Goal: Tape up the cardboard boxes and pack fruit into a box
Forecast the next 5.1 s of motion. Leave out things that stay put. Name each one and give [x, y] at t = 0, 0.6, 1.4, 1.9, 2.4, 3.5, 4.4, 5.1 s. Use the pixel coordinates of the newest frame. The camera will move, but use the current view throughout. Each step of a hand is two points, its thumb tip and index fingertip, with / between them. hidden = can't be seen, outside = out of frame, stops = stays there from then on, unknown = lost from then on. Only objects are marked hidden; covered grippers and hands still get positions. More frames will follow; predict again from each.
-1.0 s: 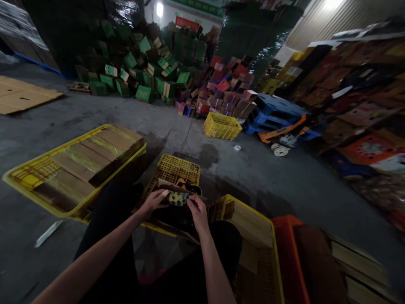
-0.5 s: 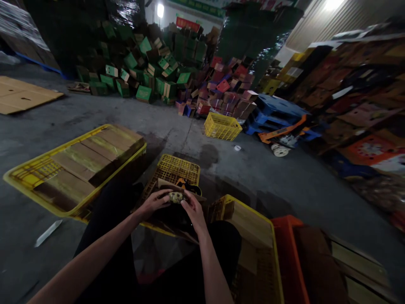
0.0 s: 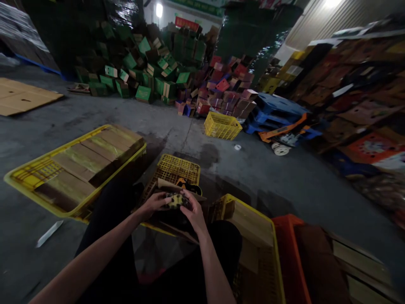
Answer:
plastic-wrapped yellow spotted fruit: [177, 201] [177, 201] [177, 200] [178, 197] [177, 198] [168, 200] [176, 202] [179, 200]
left hand: [171, 198]/[174, 196] [171, 199]/[169, 196] [167, 192]/[165, 195] [170, 198]/[171, 195] [170, 199]/[171, 195] [170, 203]/[172, 193] [172, 203]/[175, 199] [169, 199]/[170, 197]
right hand: [181, 206]/[183, 189] [187, 198]/[185, 197] [190, 198]/[190, 198] [191, 198]/[190, 197] [185, 199]/[185, 193] [176, 208]/[174, 198] [188, 197]/[186, 197] [191, 197]/[190, 193]

